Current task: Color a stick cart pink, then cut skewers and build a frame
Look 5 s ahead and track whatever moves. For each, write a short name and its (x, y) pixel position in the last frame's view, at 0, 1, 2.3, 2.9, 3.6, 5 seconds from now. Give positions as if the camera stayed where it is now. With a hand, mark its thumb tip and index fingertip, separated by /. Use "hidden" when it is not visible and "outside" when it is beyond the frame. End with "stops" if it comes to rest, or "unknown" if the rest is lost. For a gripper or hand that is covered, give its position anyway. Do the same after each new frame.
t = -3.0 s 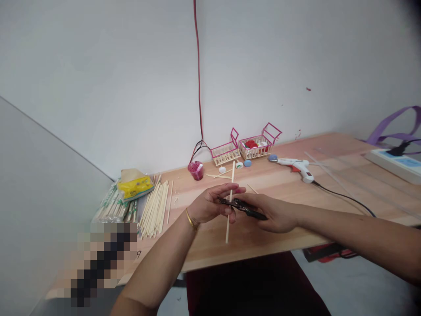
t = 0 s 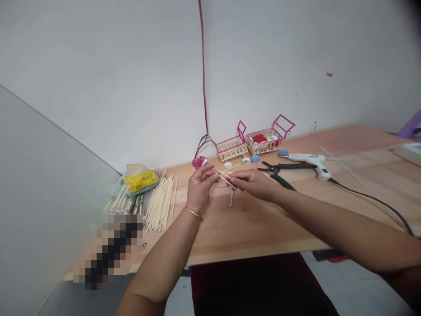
wooden skewer: (225, 176) (229, 173) (238, 169) (236, 171) (238, 172) (232, 181)
short wooden stick: (227, 182) (223, 174) (240, 176) (241, 178) (241, 178) (236, 181)
left hand: (219, 175)/(213, 167) (212, 171)/(208, 170) (241, 192)/(240, 191) (242, 194)/(239, 192) (241, 195)/(238, 190) (229, 182)/(230, 181)
right hand: (230, 180)/(226, 185) (230, 184)/(226, 170) (236, 173)/(237, 179) (236, 176)/(239, 183) (236, 177)/(239, 182) (235, 183)/(241, 189)

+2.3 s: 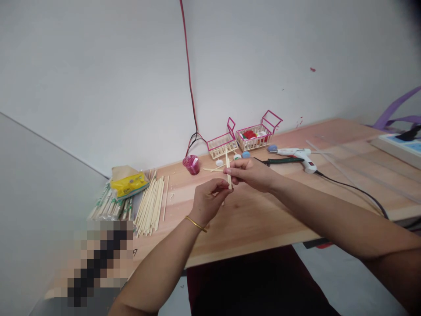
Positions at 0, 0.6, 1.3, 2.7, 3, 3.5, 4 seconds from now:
wooden skewer: (228, 167) (226, 169) (227, 171) (223, 180) (225, 174) (225, 172) (214, 171)
short wooden stick: (230, 175) (230, 176) (230, 177) (226, 179) (228, 175) (228, 175) (233, 190)
left hand: (232, 191)/(230, 189) (232, 192)/(229, 190) (232, 193)/(228, 188) (220, 181)/(221, 179) (228, 176)/(228, 173) (229, 174)/(229, 172) (217, 169)/(215, 169)
right hand: (225, 172)/(227, 177) (226, 175)/(229, 181) (225, 175)/(229, 180) (227, 181)/(233, 186) (227, 181)/(230, 186) (226, 180)/(229, 185) (229, 188)/(229, 187)

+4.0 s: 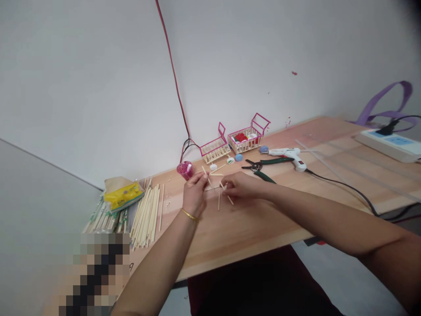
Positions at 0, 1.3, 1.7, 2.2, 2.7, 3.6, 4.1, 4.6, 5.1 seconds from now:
green-handled cutting pliers: (262, 167) (230, 183) (214, 190) (214, 192) (213, 195) (221, 212) (222, 211) (256, 166) (261, 173)
wooden skewer: (207, 176) (200, 187) (203, 187) (206, 190) (208, 190) (208, 230) (206, 232) (204, 212) (205, 210)
short wooden stick: (227, 195) (220, 202) stops
tiny wooden offcut: hidden hidden hidden hidden hidden hidden (208, 205) (202, 193) (210, 197)
left hand: (210, 175)/(208, 174) (201, 188)/(199, 186) (204, 189)/(199, 189) (208, 190)/(203, 190) (208, 192)/(204, 188) (213, 220)/(216, 200) (211, 220)/(216, 197) (207, 196)/(207, 186) (216, 198)/(218, 194)
right hand: (223, 192)/(223, 191) (247, 194)/(229, 173) (234, 203)/(214, 180) (235, 204)/(214, 180) (233, 204)/(213, 185) (242, 219)/(222, 210) (238, 219)/(224, 212) (262, 177)/(261, 164) (232, 186)/(226, 180)

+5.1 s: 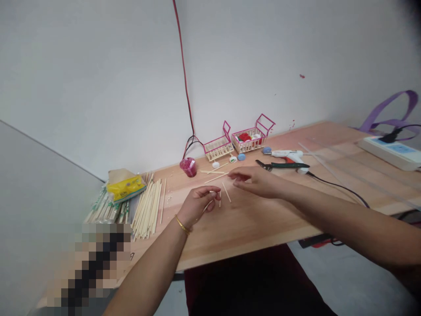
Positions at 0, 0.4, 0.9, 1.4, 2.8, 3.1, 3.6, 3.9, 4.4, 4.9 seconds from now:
wooden skewer: (208, 205) (202, 209) (185, 198) (179, 198) (205, 192) (207, 192) (212, 195) (210, 190) (208, 189) (204, 187)
short wooden stick: (227, 193) (227, 193) (227, 193) (227, 193) (227, 193) (223, 193) (209, 195) (207, 192) hidden hidden
tiny wooden offcut: (213, 193) (210, 190) (215, 190) hidden hidden hidden (178, 206) stops
left hand: (219, 194)/(221, 191) (213, 191)/(218, 184) (191, 177)/(193, 174) (172, 173)/(170, 171) (206, 186)/(206, 186) (209, 187)/(208, 189) (211, 187)/(211, 186) (213, 191)/(214, 195) (209, 191)/(211, 195) (208, 189)/(209, 191)
right hand: (235, 183)/(229, 177) (216, 194)/(209, 190) (221, 193)/(224, 196) (210, 188)/(206, 190) (238, 169)/(240, 172) (230, 199)/(234, 199) (216, 199)/(222, 200) (213, 199)/(213, 201) (222, 188)/(220, 188) (240, 189)/(239, 191)

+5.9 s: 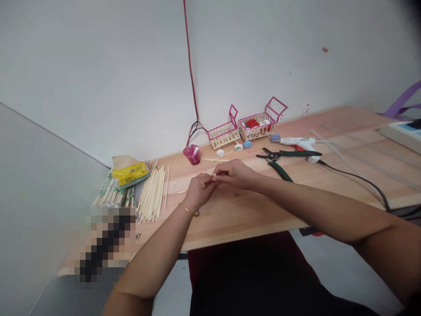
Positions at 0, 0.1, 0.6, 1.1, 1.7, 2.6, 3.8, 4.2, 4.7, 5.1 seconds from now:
left hand: (218, 182)/(218, 186) (219, 183)/(218, 186) (219, 184)/(216, 189) (219, 184)/(217, 189) (224, 190)/(226, 191) (226, 191)/(223, 187) (221, 176)/(220, 176) (221, 178)/(221, 178) stops
right hand: (214, 179)/(215, 179) (214, 179)/(215, 179) (215, 180)/(219, 182) (215, 180)/(219, 182) (220, 167)/(225, 169) (221, 174)/(226, 179) (217, 181)/(223, 186) (218, 182)/(224, 186) stops

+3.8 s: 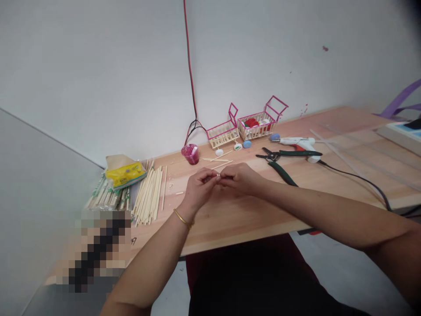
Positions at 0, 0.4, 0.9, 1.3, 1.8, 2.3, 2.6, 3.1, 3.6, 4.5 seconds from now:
green-handled cutting pliers: (279, 159) (279, 159) (279, 159) (279, 159) (279, 159) (279, 159) (274, 161) (245, 171) (234, 179) (236, 182)
left hand: (221, 177)/(220, 177) (221, 179)/(221, 179) (221, 179)/(221, 179) (221, 179)/(222, 181) (215, 175)/(215, 176) (213, 176)/(215, 176) (213, 177)/(215, 177) (221, 182)/(224, 183) (221, 184)/(227, 183) (222, 186)/(230, 182)
right hand: (217, 182)/(223, 187) (218, 183)/(224, 187) (221, 186)/(224, 188) (219, 185)/(224, 188) (229, 179)/(230, 175) unknown

